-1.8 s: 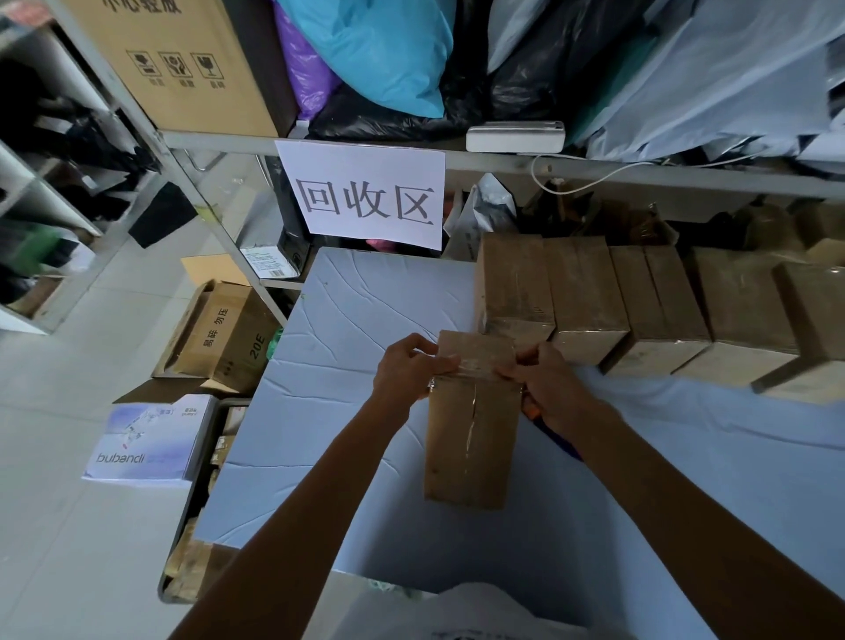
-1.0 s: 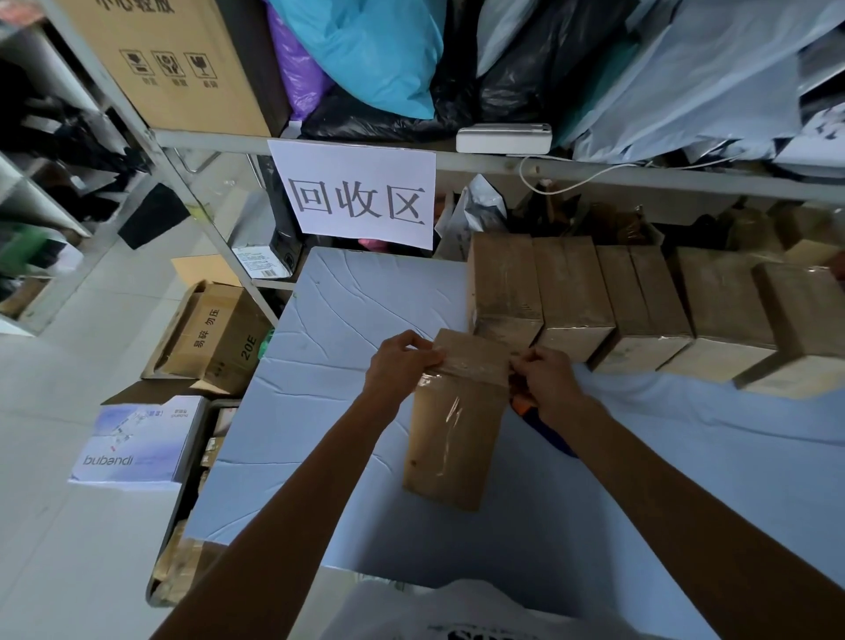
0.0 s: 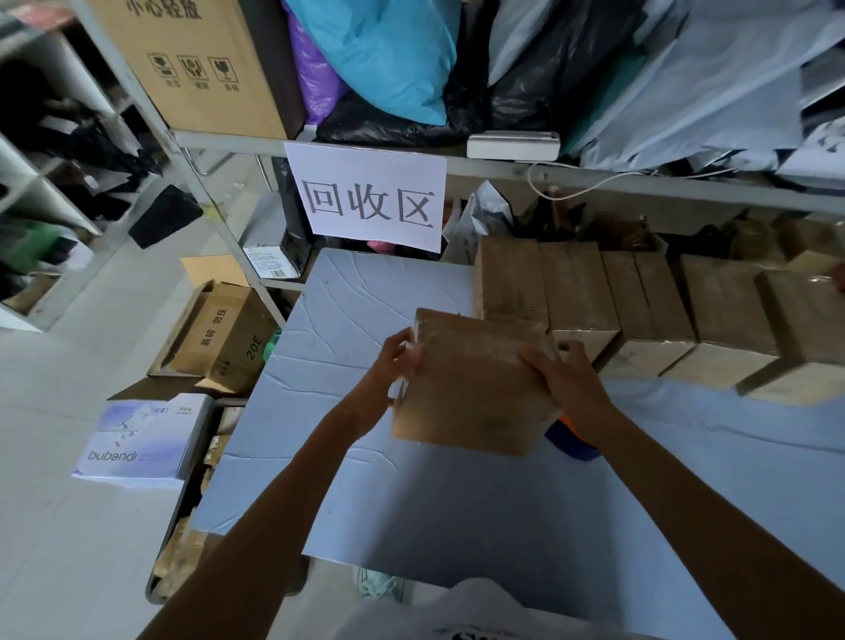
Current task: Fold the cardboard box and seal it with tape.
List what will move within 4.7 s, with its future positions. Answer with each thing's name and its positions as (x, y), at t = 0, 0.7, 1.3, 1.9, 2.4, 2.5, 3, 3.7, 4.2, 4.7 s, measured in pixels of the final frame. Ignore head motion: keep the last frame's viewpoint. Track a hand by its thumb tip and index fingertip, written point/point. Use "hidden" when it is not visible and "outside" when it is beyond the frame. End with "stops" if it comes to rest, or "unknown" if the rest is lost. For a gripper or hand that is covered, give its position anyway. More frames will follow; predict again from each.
small brown cardboard box: (473, 383) (462, 414) (456, 410) (431, 438) (414, 439) stops
orange and blue tape dispenser: (574, 433) (574, 433) (577, 393) (584, 394) (601, 354) (604, 357) (570, 384) (593, 400) (621, 390) (600, 390)
left hand: (426, 344)/(419, 329) (453, 387)/(408, 355) (497, 421)/(435, 367) (477, 457)/(407, 390) (511, 400)/(516, 349) (500, 415)/(514, 373) (502, 386)/(508, 387) (475, 388)/(481, 390) (467, 381)/(482, 385) (453, 371)/(471, 377)
right hand: (524, 341)/(544, 338) (481, 407)/(499, 406) (541, 442)/(577, 418) (560, 421)/(563, 406) (551, 404)/(563, 366) (554, 403)/(565, 366) (532, 429)/(546, 377) (518, 436)/(531, 401) (519, 430)/(534, 396) (518, 427)/(534, 399)

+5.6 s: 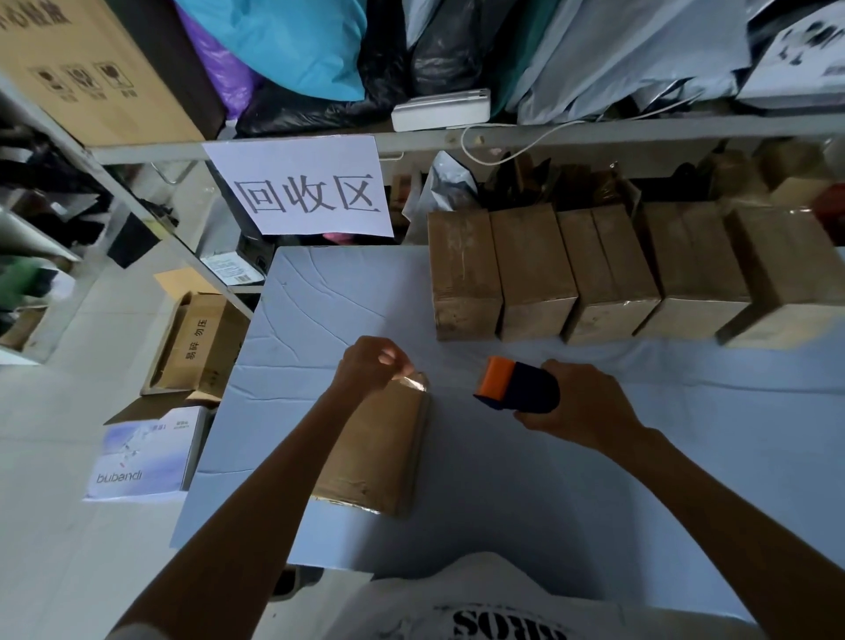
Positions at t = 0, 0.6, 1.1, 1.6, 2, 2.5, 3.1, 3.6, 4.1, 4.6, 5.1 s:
small brown cardboard box: (374, 442) (374, 442) (374, 442) (378, 432) (377, 434) (397, 426) (393, 432) (362, 428) stops
orange and blue tape dispenser: (520, 388) (503, 373) (501, 367) (500, 365) (497, 371) (501, 369) (441, 373) (405, 364) (440, 380) (475, 373) (505, 389)
left hand: (410, 365)/(406, 366) (407, 367)/(404, 362) (409, 364)/(407, 360) (406, 357)/(408, 352) (408, 359)/(377, 332) (418, 367)/(375, 336) (430, 386)/(382, 336) (424, 398)/(350, 345) (420, 397)/(350, 343) (414, 389)/(341, 345) (413, 386)/(341, 342)
right hand: (517, 416)/(538, 387) (506, 405)/(529, 376) (506, 404)/(528, 375) (507, 403)/(528, 375) (504, 404)/(524, 374) (496, 388)/(524, 360) (446, 386)/(481, 363) (414, 376)/(446, 346) (444, 399)/(477, 367) (468, 391)/(494, 357) (514, 412)/(516, 379)

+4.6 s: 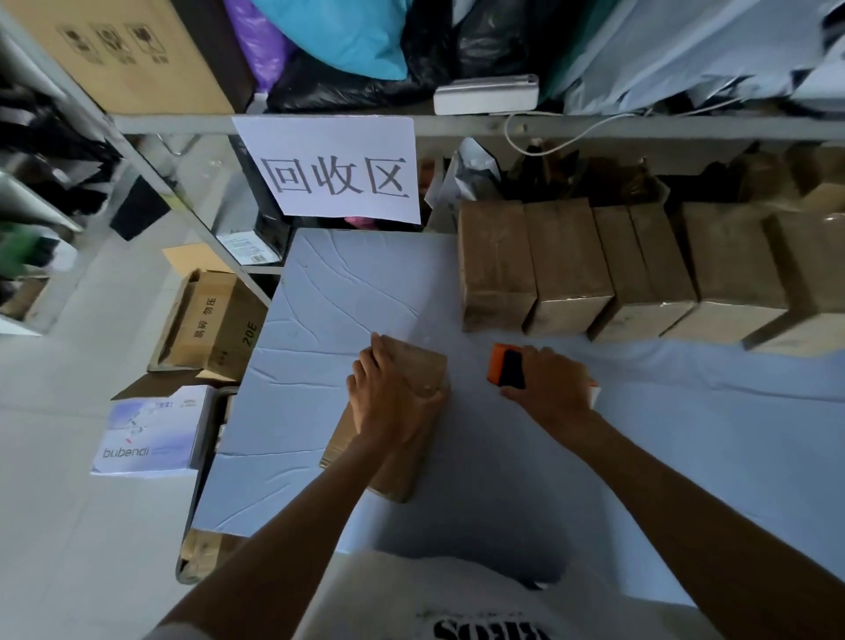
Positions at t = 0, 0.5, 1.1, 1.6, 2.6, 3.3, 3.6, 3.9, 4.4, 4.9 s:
small brown cardboard box: (392, 414) (392, 416) (433, 377) (437, 374) (438, 371) (435, 377) (436, 378) (437, 377) (437, 372) (440, 380)
orange and blue tape dispenser: (526, 371) (550, 386) (547, 395) stops
left hand: (449, 381)/(375, 333) (448, 378)/(375, 330) (454, 372)/(386, 317) (433, 356)/(398, 324) (409, 337)/(410, 323) (413, 334)/(406, 333) (408, 330)/(404, 334) (408, 325)/(405, 333) (410, 311)/(407, 311) (414, 323)/(404, 315)
right hand: (499, 385)/(526, 353) (542, 408)/(545, 374) (476, 349)/(472, 341) (489, 342)/(483, 339) (473, 351)/(479, 335) (463, 341)/(473, 343) (467, 337)/(478, 336) (465, 329)/(473, 335) (467, 313)/(502, 279) (438, 327)/(471, 313)

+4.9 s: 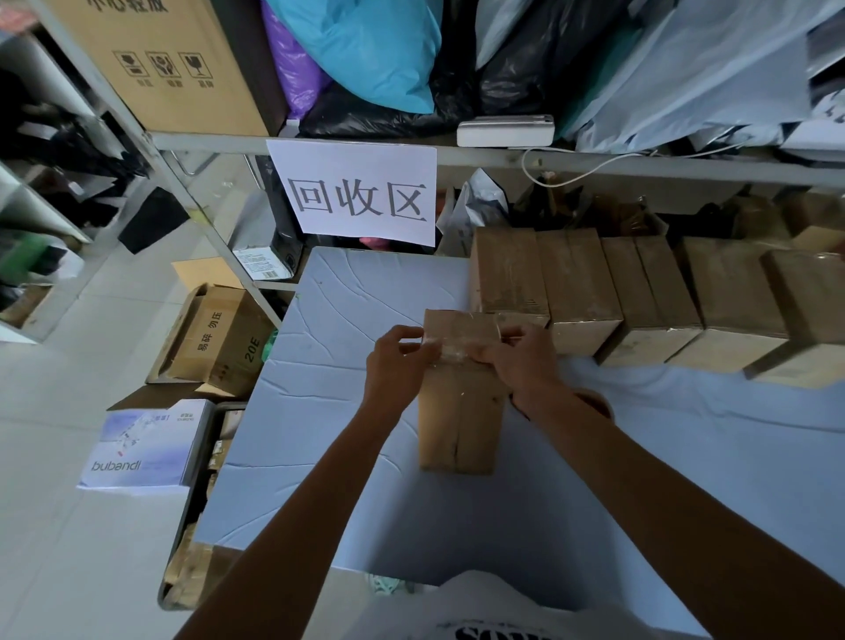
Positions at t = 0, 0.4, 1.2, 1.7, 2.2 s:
small brown cardboard box: (462, 392) (463, 395) (457, 399) (447, 367) (442, 260)
left hand: (437, 336)/(425, 329) (431, 335)/(426, 331) (422, 357)/(421, 344) (427, 390)/(400, 357) (442, 282)/(416, 254)
right hand: (460, 341)/(490, 329) (491, 347)/(485, 341) (501, 374)/(493, 349) (469, 366)/(476, 325) (445, 283)/(468, 249)

